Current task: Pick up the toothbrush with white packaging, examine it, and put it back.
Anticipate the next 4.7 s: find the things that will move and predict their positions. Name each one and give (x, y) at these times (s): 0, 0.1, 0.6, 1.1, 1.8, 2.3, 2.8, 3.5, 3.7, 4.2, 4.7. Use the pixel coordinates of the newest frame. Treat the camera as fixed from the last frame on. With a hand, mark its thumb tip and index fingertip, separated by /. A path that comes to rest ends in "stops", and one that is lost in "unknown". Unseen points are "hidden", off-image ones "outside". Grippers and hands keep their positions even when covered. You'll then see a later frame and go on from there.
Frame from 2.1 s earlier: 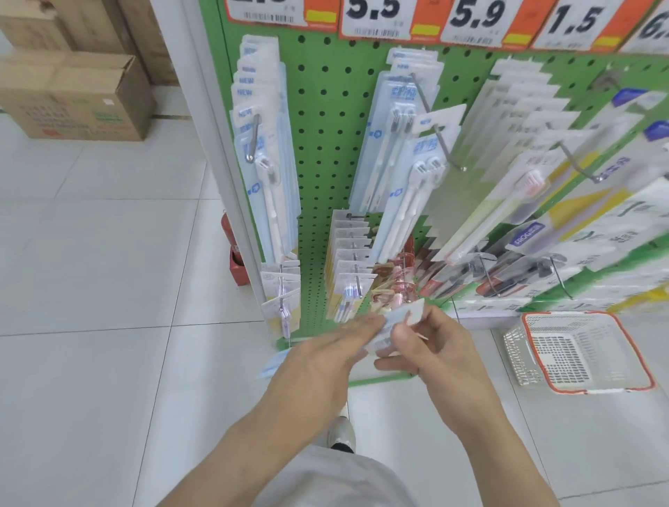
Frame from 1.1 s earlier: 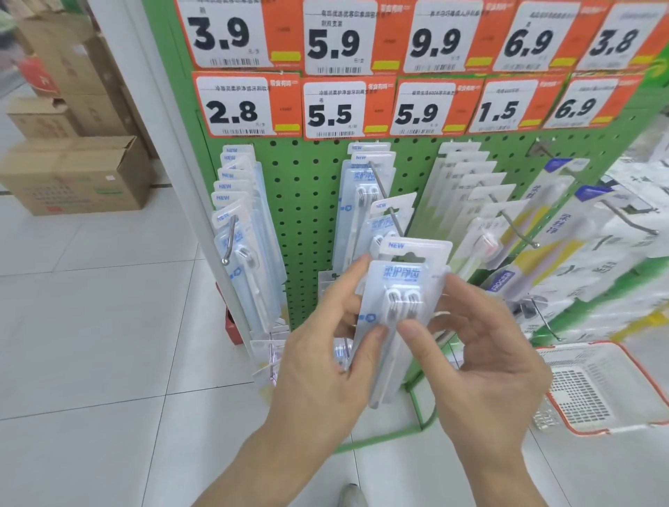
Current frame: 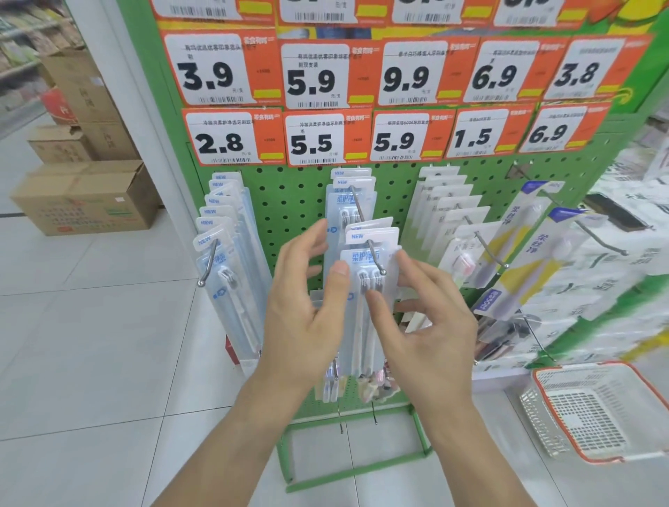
white and blue twin toothbrush pack: (365, 312) (365, 308) (366, 297) (356, 287) stops
white and blue twin toothbrush pack: (343, 222) (343, 222) (343, 222) (343, 222) (354, 213) (398, 244) (422, 251) (411, 355) (371, 412) (335, 460) (347, 427)
left hand: (339, 263)/(327, 220) (331, 239)/(330, 205) (333, 181)/(338, 173) (323, 181)/(333, 173) (396, 272)/(395, 234) (361, 249)/(376, 220) (361, 249)/(378, 216) (393, 367)/(385, 330) (382, 387)/(374, 362) (349, 406)/(341, 391) (335, 454)/(327, 441)
right hand: (373, 291)/(399, 250) (372, 287)/(397, 248) (370, 279)/(394, 240) (405, 174)/(381, 165) (374, 174)/(353, 169) (419, 169)/(390, 157) (473, 182)/(451, 156) (452, 299)/(464, 298) (400, 329)/(413, 328) (353, 388)/(372, 340) (381, 363)/(404, 337)

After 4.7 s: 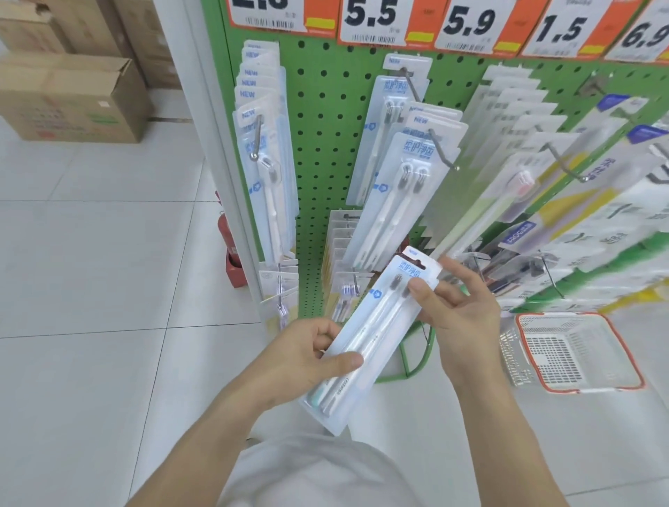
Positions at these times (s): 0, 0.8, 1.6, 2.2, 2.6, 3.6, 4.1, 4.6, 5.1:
white and blue twin toothbrush pack: (371, 338) (368, 337) (367, 349) (360, 333) (349, 345) (372, 329) (346, 343) (340, 320) (402, 293)
left hand: (361, 359)/(352, 348) (339, 374)/(328, 361) (335, 365)/(342, 327) (347, 346)/(361, 337) (342, 340)/(343, 336) (319, 340)/(335, 316) (366, 340)/(357, 319) (383, 339)/(390, 307) (390, 293)/(407, 265)
right hand: (413, 281)/(438, 259) (415, 291)/(439, 277) (403, 304)/(434, 289) (400, 299)/(398, 297) (387, 321)/(398, 312) (434, 297)/(432, 294) (395, 316)/(386, 316) (408, 308)/(393, 302) (407, 308)/(424, 282)

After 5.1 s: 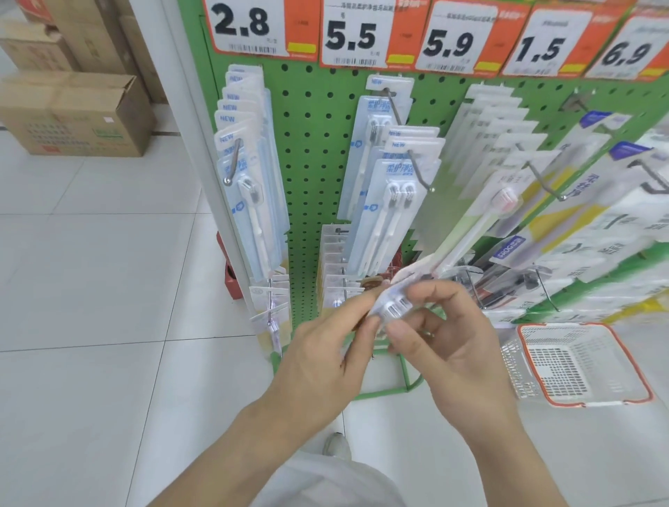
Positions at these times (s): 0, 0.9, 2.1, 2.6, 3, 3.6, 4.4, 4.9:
white and blue twin toothbrush pack: (385, 312) (410, 272) (407, 241) (391, 222) stops
white and blue twin toothbrush pack: (367, 146) (367, 146) (367, 146) (367, 146) (373, 125) (378, 135) (431, 163) (487, 197)
left hand: (371, 312)/(389, 283) (392, 226)/(401, 219) (395, 165)/(404, 110) (398, 154)/(417, 121) (397, 153)/(418, 122) (396, 150)/(415, 124) (401, 142)/(416, 128) (398, 137)/(409, 119)
right hand: (386, 328)/(405, 300) (411, 260)/(467, 204) (414, 226)/(443, 173) (461, 69)/(436, 68) (418, 90)/(411, 86) (413, 98)/(405, 85) (483, 71)/(471, 52) (623, 98)/(642, 62)

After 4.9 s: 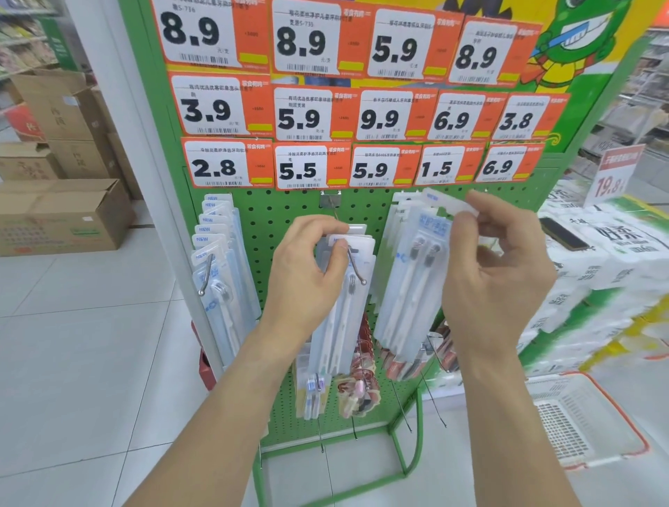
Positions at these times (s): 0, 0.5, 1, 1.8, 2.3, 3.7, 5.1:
white and blue twin toothbrush pack: (416, 277) (384, 392) (331, 461) (346, 441) (343, 430) (360, 413) (317, 419)
left hand: (338, 238)/(345, 225) (368, 376)/(363, 341) (331, 418)/(338, 403) (296, 464)/(307, 461) (283, 431)/(295, 425) (299, 443)/(302, 413) (339, 458)/(369, 414)
right hand: (473, 214)/(473, 196) (427, 326)/(430, 316) (343, 409)/(361, 355) (387, 386)/(416, 362) (391, 402)/(415, 381) (413, 397)/(430, 357) (378, 395)/(378, 393)

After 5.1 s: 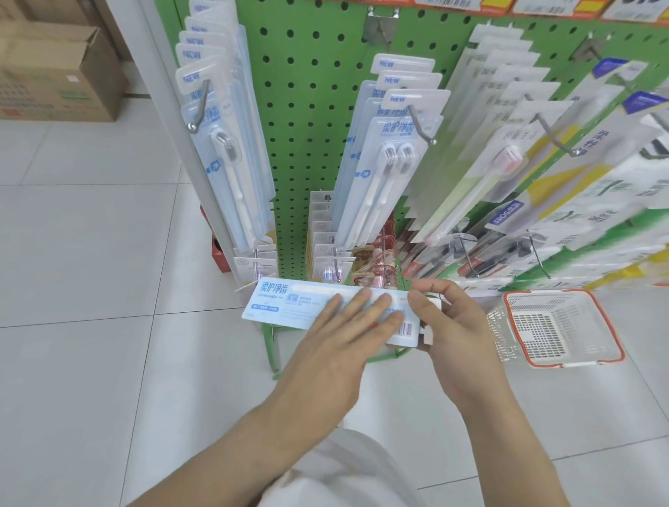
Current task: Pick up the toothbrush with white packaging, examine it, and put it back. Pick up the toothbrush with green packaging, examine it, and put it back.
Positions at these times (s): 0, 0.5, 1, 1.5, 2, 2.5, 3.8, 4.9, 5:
white and blue twin toothbrush pack: (337, 310) (390, 286) (399, 245) (409, 224) (400, 229) (377, 170) (375, 138) stops
green and white pack with pink toothbrush: (484, 178) (484, 178) (484, 178) (484, 178) (484, 178) (484, 178) (484, 178) (478, 223) (485, 230)
left hand: (356, 348)/(394, 311) (362, 285)/(378, 257) (374, 226)/(392, 214) (389, 192)/(396, 122) (381, 197)/(388, 143) (360, 146)/(362, 82) (401, 194)/(411, 189) (486, 214)/(493, 207) (494, 221)/(502, 214)
right hand: (406, 294)/(408, 292) (458, 278)/(415, 260) (429, 235)/(453, 181) (443, 208)/(486, 137) (428, 206)/(457, 144) (401, 145)/(433, 88) (469, 197)/(471, 180) (515, 217)/(514, 212) (519, 227)/(514, 226)

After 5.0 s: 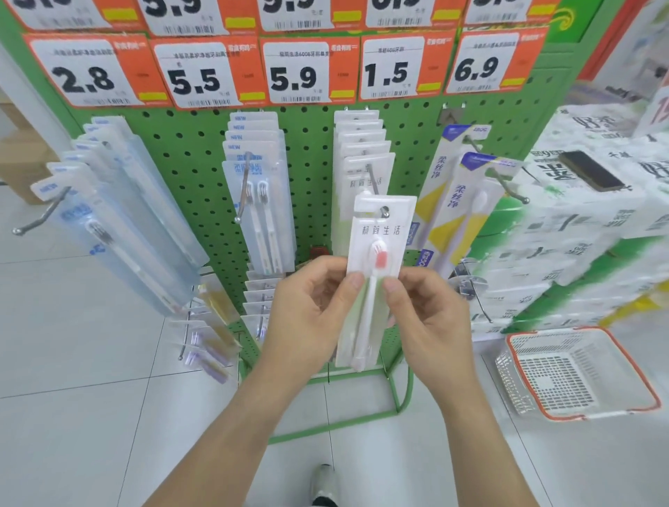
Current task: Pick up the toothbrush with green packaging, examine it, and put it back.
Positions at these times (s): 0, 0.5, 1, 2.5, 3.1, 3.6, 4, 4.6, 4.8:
green and white pack with pink toothbrush: (372, 282) (352, 341) (306, 427) (378, 384) (339, 370) (332, 378) (333, 379) (335, 387) (331, 385)
left hand: (358, 276)/(365, 268) (338, 326)/(343, 320) (286, 368)/(292, 356) (337, 374)/(333, 364) (297, 351)/(291, 354) (281, 354)/(290, 343) (292, 356)/(289, 343) (301, 346)/(272, 345) (286, 348)/(267, 355)
right hand: (388, 279)/(384, 278) (361, 352)/(353, 351) (330, 455)/(334, 453) (438, 425)/(434, 411) (399, 426)/(406, 405) (373, 410)/(369, 387) (381, 400)/(383, 384) (378, 422)/(366, 384) (380, 400)/(368, 375)

